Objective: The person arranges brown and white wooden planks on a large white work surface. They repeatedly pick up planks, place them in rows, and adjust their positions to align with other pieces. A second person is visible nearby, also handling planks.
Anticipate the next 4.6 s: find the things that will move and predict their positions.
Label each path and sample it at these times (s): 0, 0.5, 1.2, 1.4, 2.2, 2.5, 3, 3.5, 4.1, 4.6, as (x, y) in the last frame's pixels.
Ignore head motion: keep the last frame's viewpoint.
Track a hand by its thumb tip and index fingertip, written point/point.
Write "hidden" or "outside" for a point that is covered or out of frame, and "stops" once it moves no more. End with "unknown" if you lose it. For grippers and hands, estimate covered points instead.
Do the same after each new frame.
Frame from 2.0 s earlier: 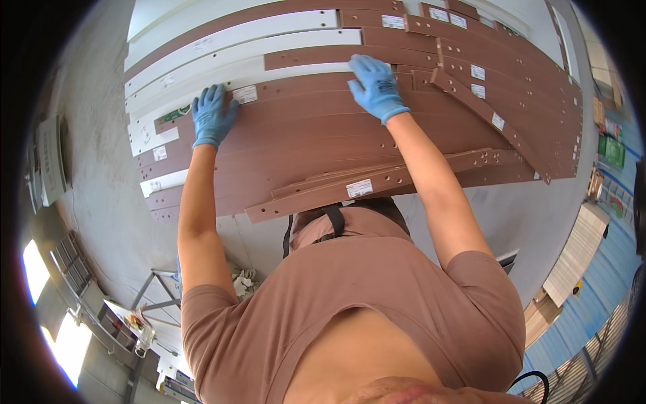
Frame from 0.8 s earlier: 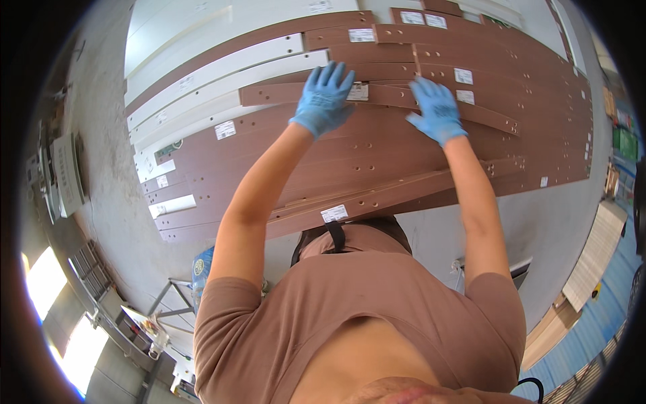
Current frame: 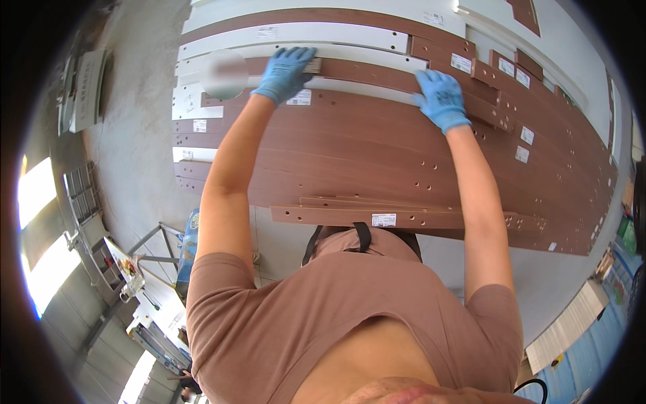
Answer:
brown drilled plank: (363, 73) (354, 71) (349, 79) (349, 79) (354, 81) stops
brown drilled plank: (406, 219) (406, 219) (406, 219) (406, 219) (406, 219) (420, 214) (393, 115) (368, 62) stops
left hand: (309, 74)/(316, 47) (290, 75)/(298, 51) (293, 75)/(294, 60) (296, 75)/(297, 60) (336, 101)/(331, 72) (382, 225)/(391, 192) (342, 114)/(352, 81) (326, 63)/(331, 41) (333, 62)/(334, 44) (333, 63)/(333, 45)
right hand: (416, 95)/(418, 75) (395, 89)/(399, 74) (398, 93)/(397, 81) (402, 94)/(401, 81) (459, 229)/(473, 198) (458, 225)/(466, 202) (457, 144)/(467, 128) (435, 84)/(438, 70) stops

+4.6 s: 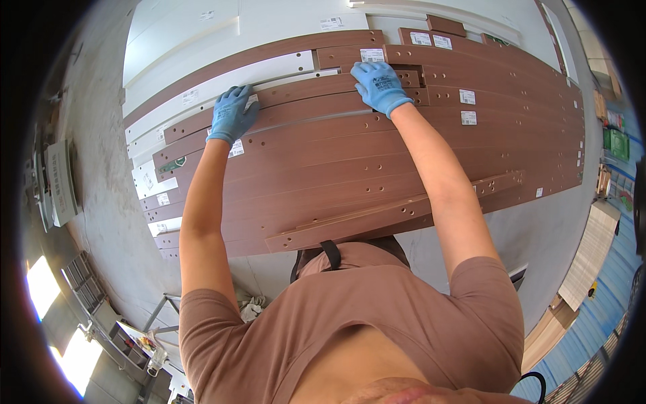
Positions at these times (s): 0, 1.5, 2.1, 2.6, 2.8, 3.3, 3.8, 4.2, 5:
brown drilled plank: (384, 216) (384, 216) (369, 149) (263, 77) (262, 77) (261, 83) stops
left hand: (255, 104)/(250, 87) (350, 229)/(349, 195) (295, 174)/(293, 138) (204, 106)/(202, 80) (208, 105)/(206, 81) (206, 101)/(204, 86) (207, 103)/(204, 89) (235, 113)/(228, 93) (364, 217)/(368, 197)
right hand: (358, 83)/(356, 73) (438, 206)/(443, 177) (418, 156)/(420, 132) (312, 76)/(308, 56) (305, 74)/(302, 54) (302, 73)/(303, 64) (300, 81)/(299, 67) (368, 120)/(370, 102) (472, 196)/(467, 174)

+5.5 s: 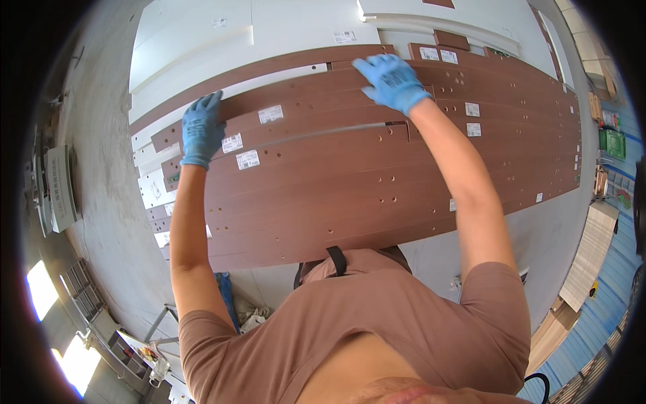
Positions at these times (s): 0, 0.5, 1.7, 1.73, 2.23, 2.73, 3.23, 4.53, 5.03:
brown drilled plank: (288, 91) (253, 72) (242, 77) (244, 76) (257, 73) (257, 72) (246, 79) stops
left hand: (221, 123)/(221, 90) (192, 106)/(194, 81) (218, 93)/(203, 80) (218, 94)/(203, 80) (215, 96)/(202, 81) (216, 94)/(201, 80) (287, 165)/(276, 138) (383, 227)/(386, 203) (422, 233)/(431, 210)
right hand: (369, 88)/(361, 66) (315, 64)/(312, 50) (310, 69)/(308, 50) (310, 69)/(308, 50) (312, 69)/(309, 54) (319, 75)/(316, 58) (394, 183)/(403, 166) (429, 228)/(441, 218) (449, 242)/(459, 235)

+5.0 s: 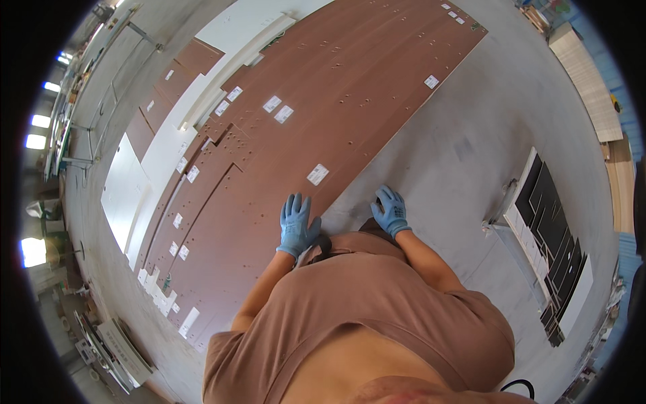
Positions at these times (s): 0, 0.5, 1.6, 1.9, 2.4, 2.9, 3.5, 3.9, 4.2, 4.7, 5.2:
white plank: (224, 63) (224, 63) (224, 63) (224, 63) (224, 63) (224, 68) (233, 50) outside outside outside outside
left hand: (318, 220)/(308, 197) (373, 158)/(362, 136) (333, 119)/(311, 108) (334, 122)/(311, 109) (260, 79)/(242, 68) (230, 82)/(215, 71) (236, 58)/(226, 48) outside outside outside outside
right hand: (374, 205)/(379, 192) (429, 162)/(430, 150) (379, 85)/(372, 76) (373, 81)/(366, 72) (349, 57)/(349, 47) (350, 57)/(350, 48) (348, 60)/(347, 49) (387, 35)/(386, 25) (415, 16)/(419, 10) stops

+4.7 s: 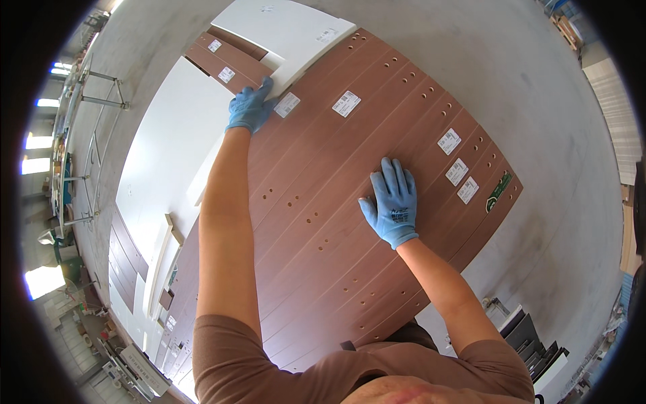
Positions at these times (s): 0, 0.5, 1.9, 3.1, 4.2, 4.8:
white plank: (264, 93) (271, 89) (262, 107) stops
white plank: (154, 261) (154, 261) (154, 261) (179, 289) (228, 333) (231, 332)
left hand: (275, 101)/(269, 81) (277, 93)/(274, 80) (198, 210)/(178, 205) (177, 314)/(175, 307) (215, 348)/(214, 346) (214, 348)/(215, 344)
right hand: (362, 196)/(377, 175) (362, 195)/(377, 175) (371, 185)/(378, 166) (183, 291)/(166, 275) (179, 252)/(168, 240) (186, 232)/(176, 225)

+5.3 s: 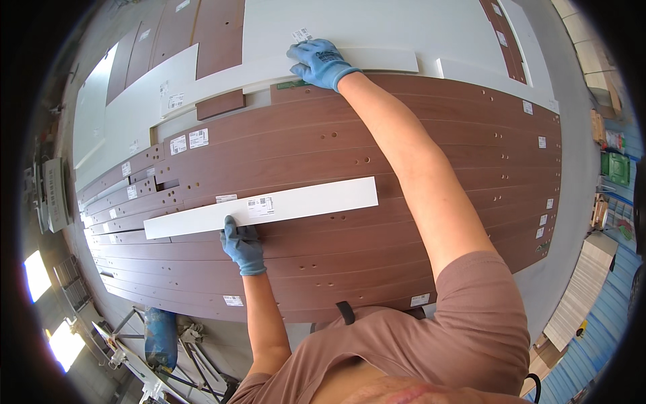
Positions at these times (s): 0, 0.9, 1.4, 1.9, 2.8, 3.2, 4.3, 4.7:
white plank: (254, 210) (253, 210) (234, 213) (227, 223) (154, 199) (129, 169) (122, 138) (128, 134)
long white plank: (283, 69) (290, 72) (270, 71) stops
left hand: (226, 220)/(228, 215) (227, 218)/(228, 214) (233, 212)/(233, 214) (236, 213)/(236, 212) (156, 225)/(142, 221) (156, 221)/(137, 218) (154, 228)/(135, 223) (154, 229)/(135, 224)
right hand: (294, 68)/(292, 54) (328, 68)/(324, 54) (290, 216)/(272, 183) (293, 222)/(277, 201) (206, 206)/(187, 185) (166, 172)/(150, 154) (143, 132)/(137, 119) (150, 127)/(143, 114)

